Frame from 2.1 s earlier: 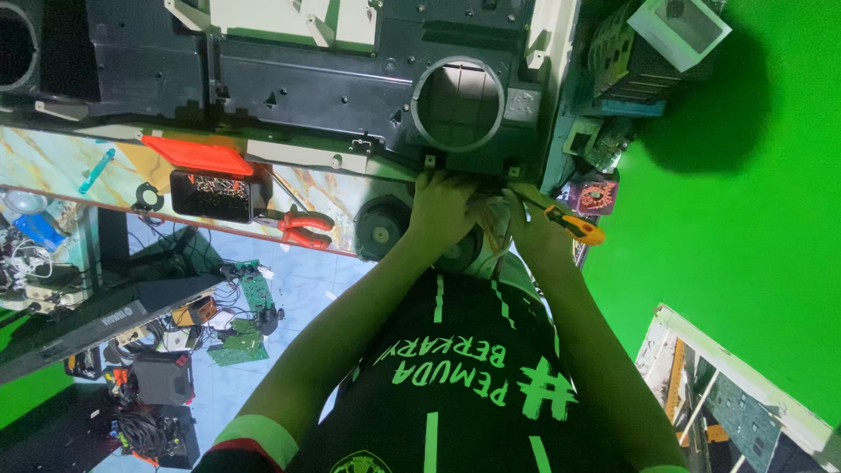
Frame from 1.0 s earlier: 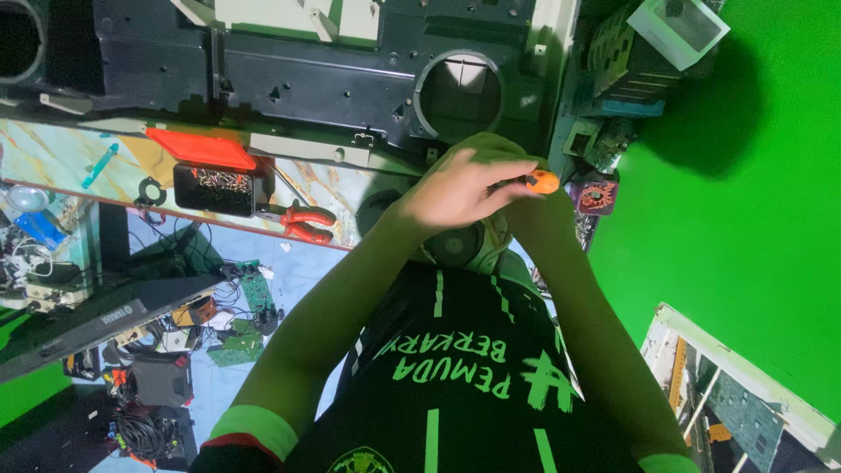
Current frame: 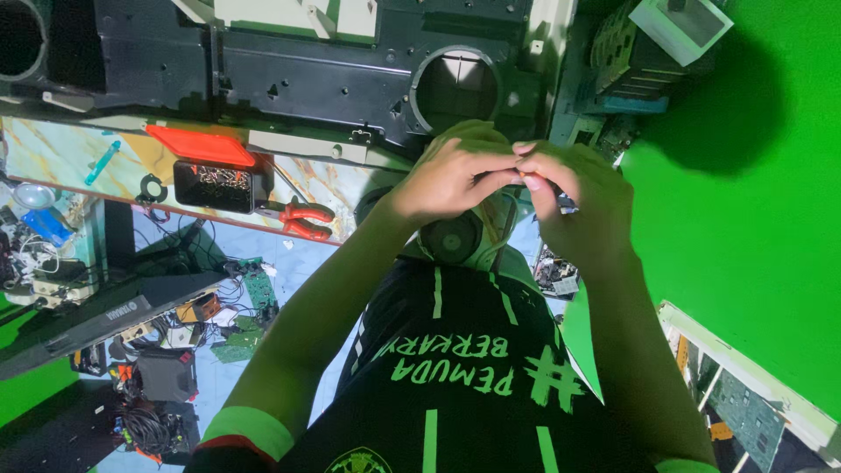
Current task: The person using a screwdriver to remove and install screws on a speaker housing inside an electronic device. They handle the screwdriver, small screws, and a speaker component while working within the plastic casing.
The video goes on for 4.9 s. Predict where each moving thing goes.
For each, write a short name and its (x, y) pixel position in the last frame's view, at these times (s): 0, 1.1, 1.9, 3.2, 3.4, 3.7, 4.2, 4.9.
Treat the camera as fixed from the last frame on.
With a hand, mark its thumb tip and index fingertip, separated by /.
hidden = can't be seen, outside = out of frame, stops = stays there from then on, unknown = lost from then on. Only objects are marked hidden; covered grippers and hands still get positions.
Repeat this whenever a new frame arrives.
orange and black screwdriver: (524, 171) (543, 170) (536, 160) (540, 168) (541, 165) (540, 166) (549, 163) (555, 169)
left hand: (513, 181)/(525, 168) (527, 186)/(538, 170) (516, 176)/(517, 152) (521, 181)/(523, 158) (524, 183)/(529, 153) (513, 192)/(521, 168) (525, 186)/(540, 154) (527, 184)/(539, 161)
right hand: (529, 174)/(528, 158) (527, 173)/(524, 144) (527, 179)/(536, 146) (521, 170)/(526, 133) (532, 175)/(538, 143) (530, 179)/(551, 139) (545, 174)/(558, 135) (528, 173)/(560, 140)

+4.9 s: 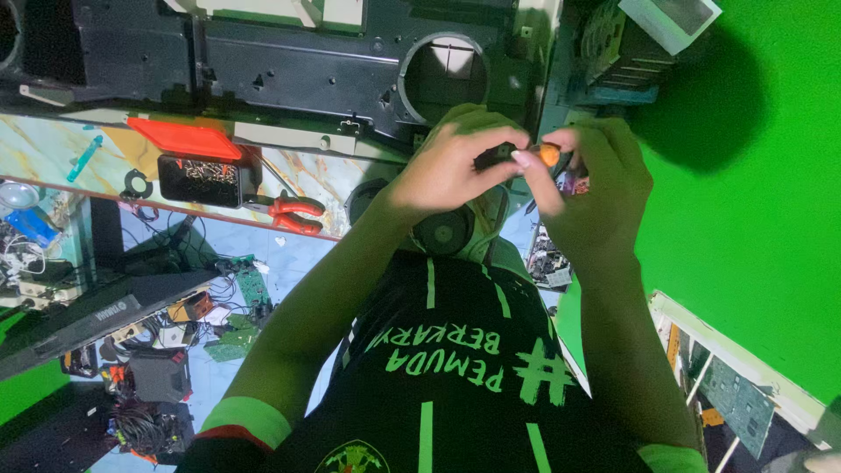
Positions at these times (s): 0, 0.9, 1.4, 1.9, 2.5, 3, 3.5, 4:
orange and black screwdriver: (541, 155) (531, 165) (515, 155) (512, 156) (521, 148) (533, 141) (537, 149) (548, 149)
left hand: (515, 171)/(526, 148) (508, 186)/(521, 152) (505, 180)/(520, 149) (505, 177)/(519, 143) (507, 162)/(508, 144) (463, 165)/(486, 138) (455, 167)/(471, 147) (456, 168)/(473, 150)
right hand: (514, 159)/(545, 125) (512, 168)/(534, 144) (513, 172)/(525, 130) (508, 175)/(527, 145) (513, 172)/(517, 156) (493, 159)/(494, 152) (496, 159)/(499, 154) (500, 160)/(502, 154)

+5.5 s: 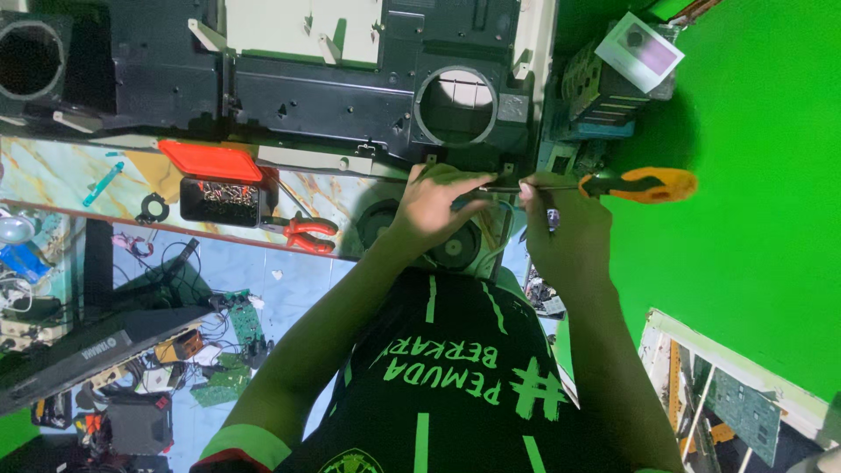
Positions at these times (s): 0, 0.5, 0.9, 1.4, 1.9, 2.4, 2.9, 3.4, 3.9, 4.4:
orange and black screwdriver: (602, 185) (615, 203) (702, 227) (466, 211) (294, 307) (118, 338) (81, 292) (96, 194) (135, 155) (149, 150)
left hand: (488, 207)/(492, 176) (454, 223)/(470, 209) (453, 244)/(465, 235) (426, 293)/(433, 281) (347, 356)/(357, 346) (149, 381)/(161, 388) (110, 336)/(135, 341) (138, 246)/(142, 241) (153, 201)/(167, 193) (138, 201)/(163, 185)
right hand: (527, 189)/(527, 183) (503, 212)/(510, 204) (530, 239)/(522, 227) (459, 314)/(451, 290) (370, 376)/(369, 353) (169, 388)/(170, 365) (139, 345)/(146, 331) (149, 254)/(152, 241) (218, 215)/(213, 195) (175, 232)/(184, 213)

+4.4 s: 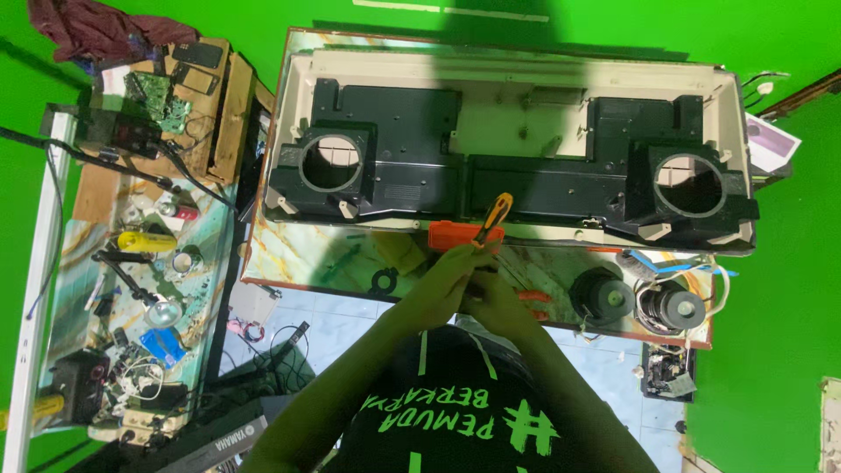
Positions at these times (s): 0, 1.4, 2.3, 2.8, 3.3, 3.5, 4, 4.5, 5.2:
orange and black screwdriver: (486, 229) (642, 374) (648, 281) (634, 249) (635, 241) (636, 239) (618, 197) (641, 188) (631, 173)
left hand: (468, 270)/(493, 256) (553, 306)/(562, 292) (585, 218)/(573, 204) (575, 199)/(567, 195) (570, 200)/(563, 197) (572, 199)/(563, 196) (579, 179)/(581, 166) (645, 177)/(656, 150) (592, 193)/(606, 180)
right hand: (453, 301)/(452, 285) (579, 327)/(582, 318) (619, 259)/(617, 240) (593, 203)/(595, 192) (596, 199)/(598, 188) (594, 200)/(596, 189) (593, 199)/(593, 190) (614, 207)/(610, 187) (649, 161)/(653, 134)

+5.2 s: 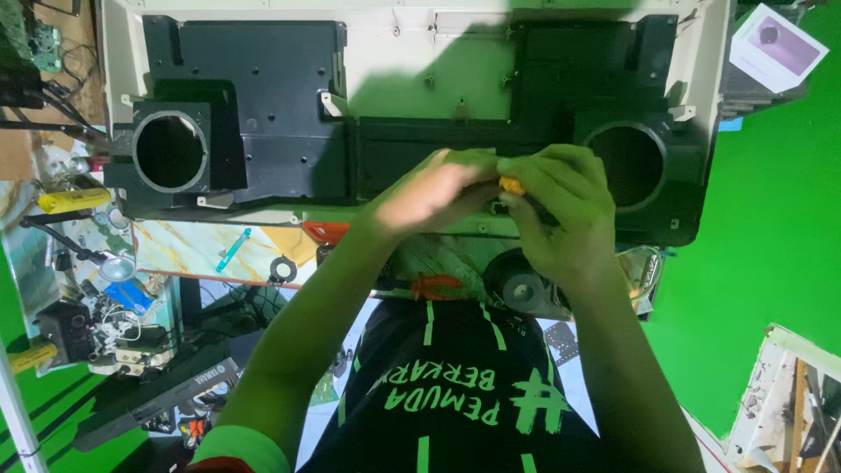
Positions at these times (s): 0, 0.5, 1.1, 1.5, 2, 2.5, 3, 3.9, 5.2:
orange and black screwdriver: (509, 185) (518, 181) (519, 183) (507, 177) (517, 164) (539, 179) (527, 154) (546, 158) (519, 278)
left hand: (481, 190)/(498, 173) (506, 188)/(515, 165) (506, 188)/(517, 163) (506, 196)/(516, 162) (518, 179)/(522, 156) (518, 194)/(529, 167) (512, 176)/(521, 146) (473, 186)/(471, 155) (437, 312)/(453, 304)
right hand: (507, 193)/(506, 162) (511, 189)/(501, 154) (521, 195)/(514, 147) (506, 198)/(526, 129) (518, 162)/(519, 134) (519, 166)/(530, 89) (527, 184)/(525, 118) (503, 173)/(503, 163) (487, 318)/(483, 299)

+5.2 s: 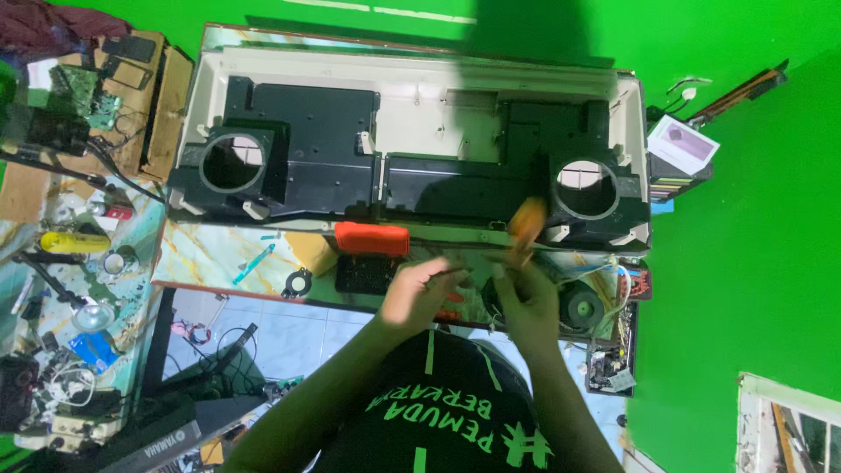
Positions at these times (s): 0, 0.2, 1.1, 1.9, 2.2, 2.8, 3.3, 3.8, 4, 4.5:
orange and black screwdriver: (522, 239) (480, 279) (361, 230) (437, 287) (467, 265) (591, 233) (586, 200) (574, 197) stops
left hand: (455, 273)/(467, 271) (451, 303)/(453, 290) (359, 276)/(358, 275) (364, 274)/(374, 263) (392, 260)/(405, 246) (510, 228)/(501, 208) (533, 207)/(531, 185) (527, 204)/(524, 185) stops
right hand: (497, 276)/(493, 262) (473, 309)/(466, 297) (373, 280)/(376, 272) (385, 274)/(386, 270) (411, 267)/(413, 258) (541, 231)/(541, 219) (553, 195)/(554, 189) (550, 190)/(551, 181) stops

